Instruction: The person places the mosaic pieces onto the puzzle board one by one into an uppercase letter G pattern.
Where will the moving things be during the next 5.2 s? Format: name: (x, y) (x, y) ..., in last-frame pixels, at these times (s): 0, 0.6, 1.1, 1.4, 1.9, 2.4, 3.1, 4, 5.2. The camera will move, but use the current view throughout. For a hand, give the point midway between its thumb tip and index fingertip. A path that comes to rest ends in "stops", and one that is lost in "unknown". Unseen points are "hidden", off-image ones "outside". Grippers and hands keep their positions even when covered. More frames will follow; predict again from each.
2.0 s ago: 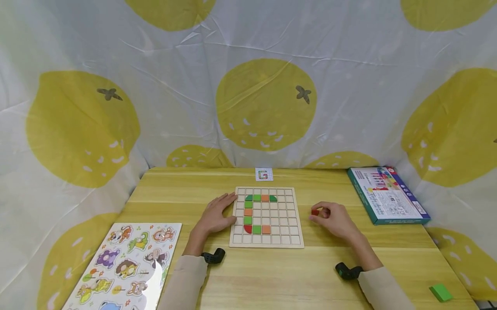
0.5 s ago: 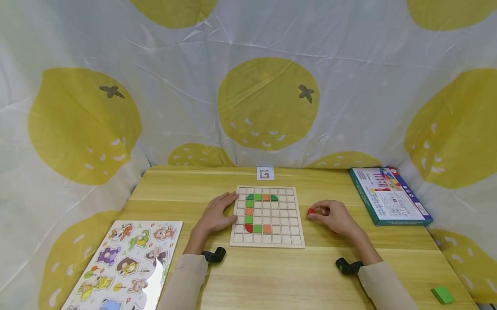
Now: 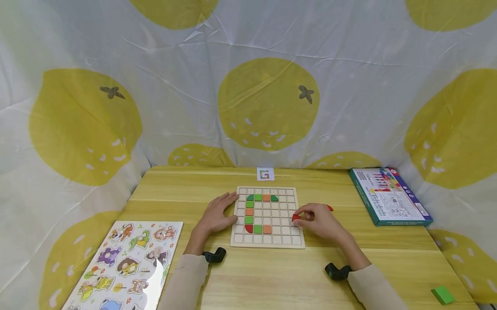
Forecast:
red quarter-circle mosaic piece: (296, 218) (280, 225) (276, 228) stops
light green square mosaic piece: hidden (332, 222) (332, 222) (332, 222) (332, 222) (332, 222) (332, 222) (331, 222) (309, 216)
right hand: (289, 222) (274, 230) (270, 231) (270, 231) (272, 229) (292, 222) (326, 222) (328, 223) (305, 219)

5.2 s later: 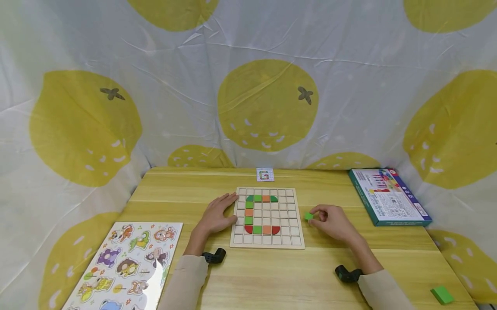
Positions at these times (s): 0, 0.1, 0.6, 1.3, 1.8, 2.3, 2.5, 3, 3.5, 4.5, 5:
light green square mosaic piece: (308, 216) (304, 216) (287, 219) (276, 221) stops
right hand: (305, 219) (301, 219) (283, 222) (273, 224) (272, 223) (278, 220) (286, 218) (314, 212) (324, 209) (322, 211) (317, 210)

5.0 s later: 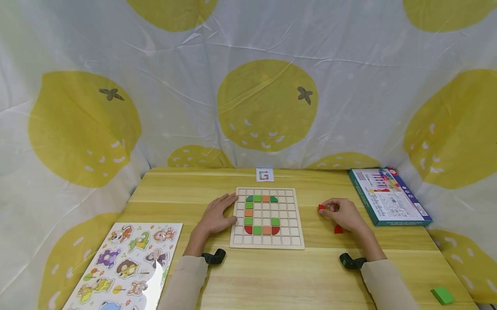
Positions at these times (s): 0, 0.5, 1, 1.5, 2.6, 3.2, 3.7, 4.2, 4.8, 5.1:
red quarter-circle mosaic piece: (322, 208) (308, 207) (290, 209) (278, 211) (274, 213) stops
right hand: (317, 210) (303, 210) (284, 213) (272, 214) (270, 215) (286, 212) (310, 213) (327, 221) (333, 227) (332, 225)

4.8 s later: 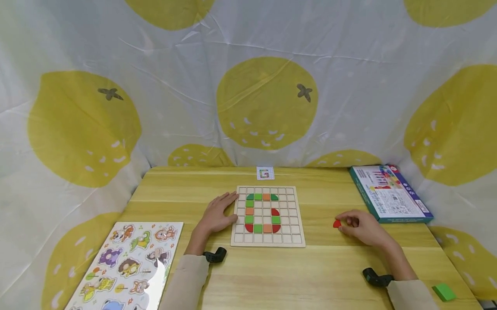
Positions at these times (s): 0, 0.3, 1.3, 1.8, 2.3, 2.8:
red quarter-circle mosaic piece: (337, 224) (335, 222) (311, 211) (293, 208) (272, 210) hidden
right hand: (333, 225) (332, 223) (308, 213) (290, 210) (269, 212) unknown

